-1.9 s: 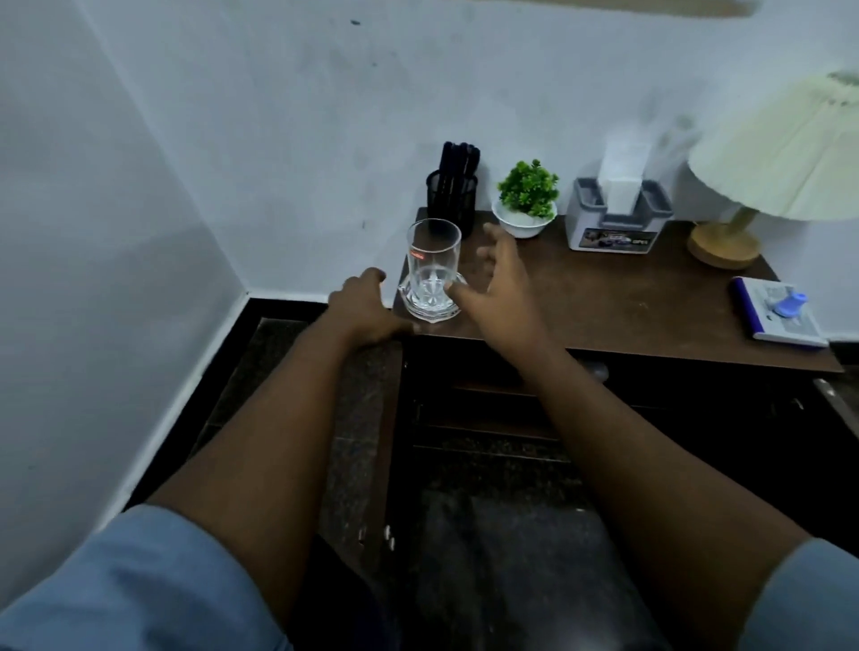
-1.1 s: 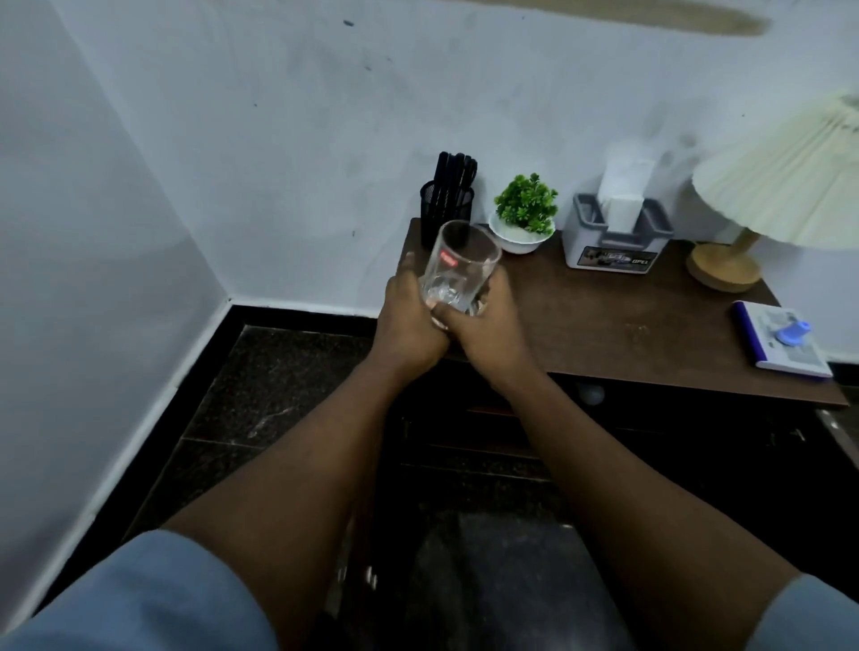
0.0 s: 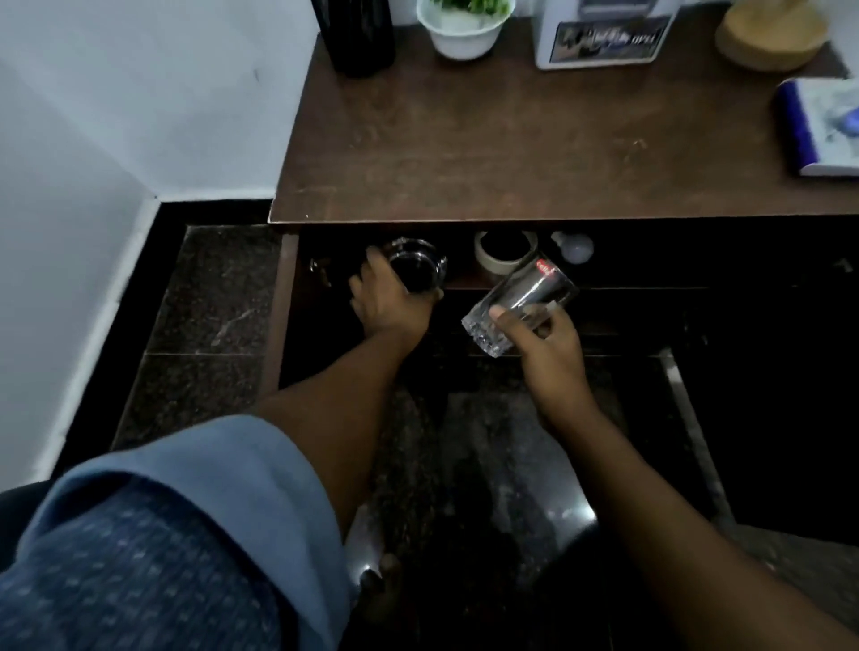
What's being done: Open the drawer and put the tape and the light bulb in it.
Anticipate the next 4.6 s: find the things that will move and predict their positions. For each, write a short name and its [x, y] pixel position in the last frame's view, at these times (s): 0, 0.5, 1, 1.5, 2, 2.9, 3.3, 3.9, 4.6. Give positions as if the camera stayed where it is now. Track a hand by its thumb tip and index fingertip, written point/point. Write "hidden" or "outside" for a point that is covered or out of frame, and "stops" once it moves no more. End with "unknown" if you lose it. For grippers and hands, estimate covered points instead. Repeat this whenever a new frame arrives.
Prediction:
clear drinking glass: [518, 306] [424, 254] [397, 253] [411, 248] stops
round glass coaster: [413, 266] [379, 257] [389, 256] [398, 255] [408, 254] stops
white and purple box: [823, 128] [823, 128] [823, 128] [823, 128] [823, 128] [852, 119] [858, 133] [737, 246] [645, 264]
small blue bottle: [848, 122] [848, 122] [848, 122] [848, 122] [848, 122] outside [849, 126] [810, 215] [712, 255]
left hand: [441, 290]/[372, 252] [407, 280]/[351, 257] [388, 257]/[359, 249] [399, 257]/[365, 249] [537, 324]/[508, 275] outside/[795, 127] outside/[841, 159] [691, 284]/[707, 268] [627, 279]/[613, 275]
right hand: [493, 311]/[511, 310] [422, 242]/[436, 254] [381, 245]/[390, 247] [402, 249]/[419, 251] [566, 300]/[578, 311] outside [857, 129]/outside [817, 224]/[804, 243] [723, 263]/[712, 256]

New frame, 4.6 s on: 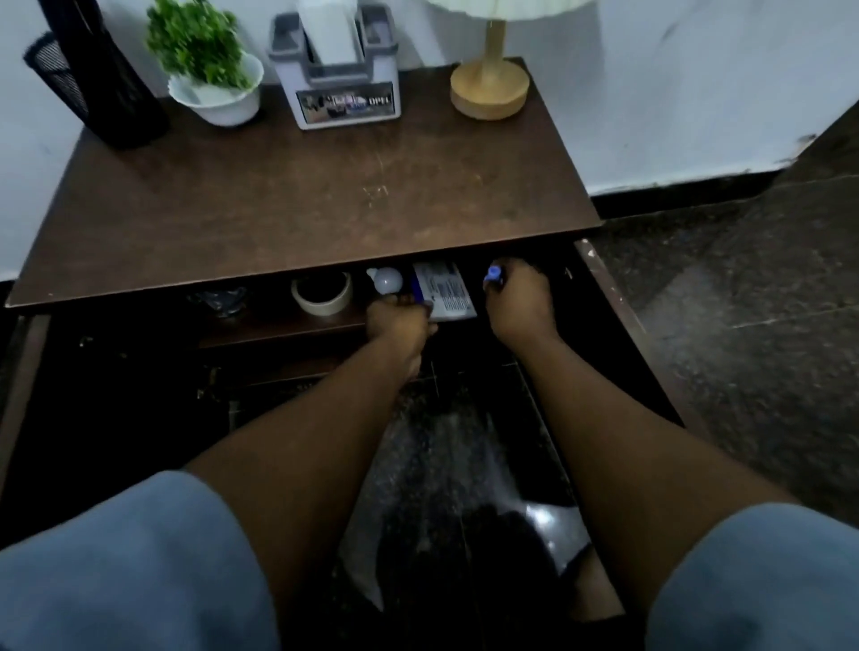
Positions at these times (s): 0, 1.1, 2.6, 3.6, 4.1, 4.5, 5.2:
small blue bottle: [494, 275] [481, 270] [475, 276] stops
left brown cabinet door: [34, 416] hidden [88, 471] [202, 365] [191, 346] [191, 335] [200, 339]
right brown cabinet door: [624, 349] [624, 349] [624, 349] [624, 349] [624, 349] [624, 349] [601, 405]
left hand: [428, 306]/[420, 303] [434, 300]/[412, 285] [8, 363]/[37, 351] [251, 349]/[261, 238] [311, 289]/[296, 203] [320, 290]/[305, 201] [588, 343]/[632, 253]
right hand: [497, 282]/[492, 276] [483, 274]/[484, 278] outside/[54, 443] [281, 353]/[290, 355] [314, 291]/[312, 293] [336, 292]/[342, 298] [613, 321]/[638, 314]

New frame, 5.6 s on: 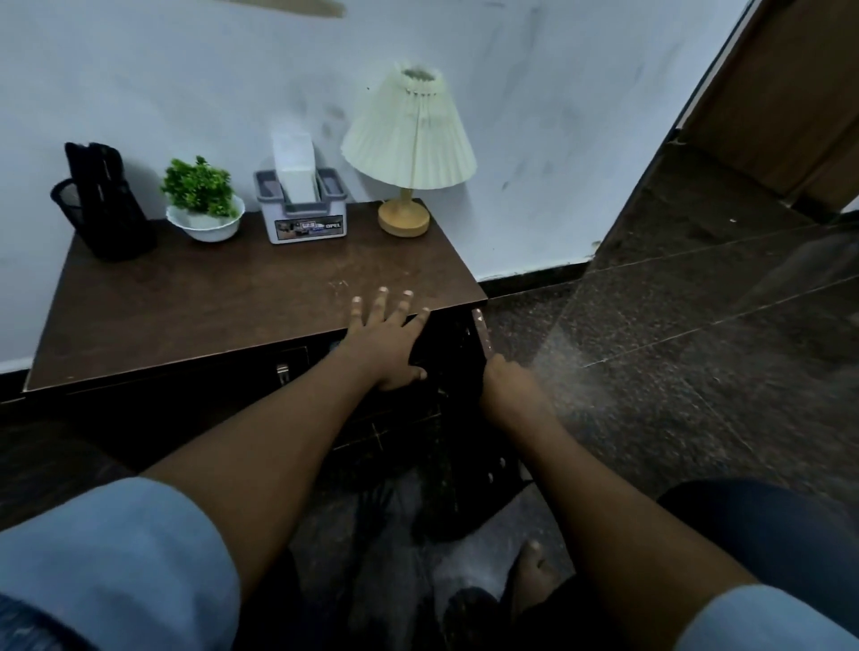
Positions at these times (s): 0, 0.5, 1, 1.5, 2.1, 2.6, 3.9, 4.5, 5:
right brown cabinet door: [483, 409] [419, 395] [406, 371] [407, 364] [409, 358] [412, 354] [405, 350] stops
left hand: [425, 370]/[424, 302] [313, 376]/[332, 310] [298, 394]/[302, 303] [318, 374]/[293, 289] [308, 384]/[293, 287] [310, 355]/[295, 287] [247, 262]/[137, 219] [153, 227]/[18, 190] [148, 236]/[24, 191]
right hand: [495, 383]/[494, 374] [384, 373]/[396, 376] [361, 377]/[357, 340] [316, 365]/[333, 300] [318, 374]/[330, 298] [326, 347]/[333, 306] [272, 283]/[270, 257] [198, 237]/[227, 225] [216, 244]/[214, 234]

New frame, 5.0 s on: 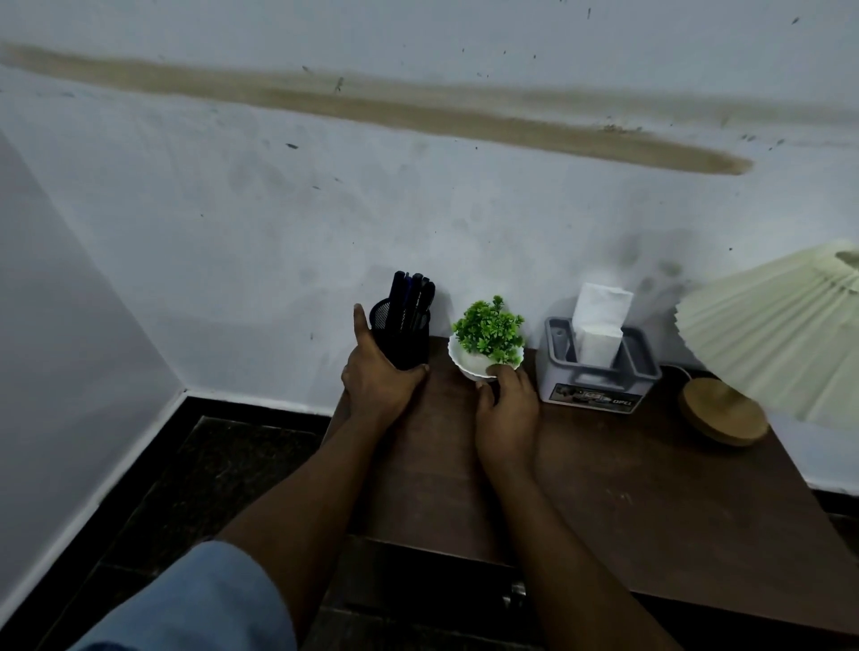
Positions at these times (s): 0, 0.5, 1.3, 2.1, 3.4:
left hand: [426, 366]/[352, 306] [426, 366]/[354, 307] [579, 440]/[563, 444] [689, 458]/[692, 405] [696, 456]/[674, 411]
right hand: [485, 392]/[486, 379] [489, 388]/[487, 377] [619, 434]/[641, 378] [718, 440]/[741, 428] [716, 445]/[778, 433]

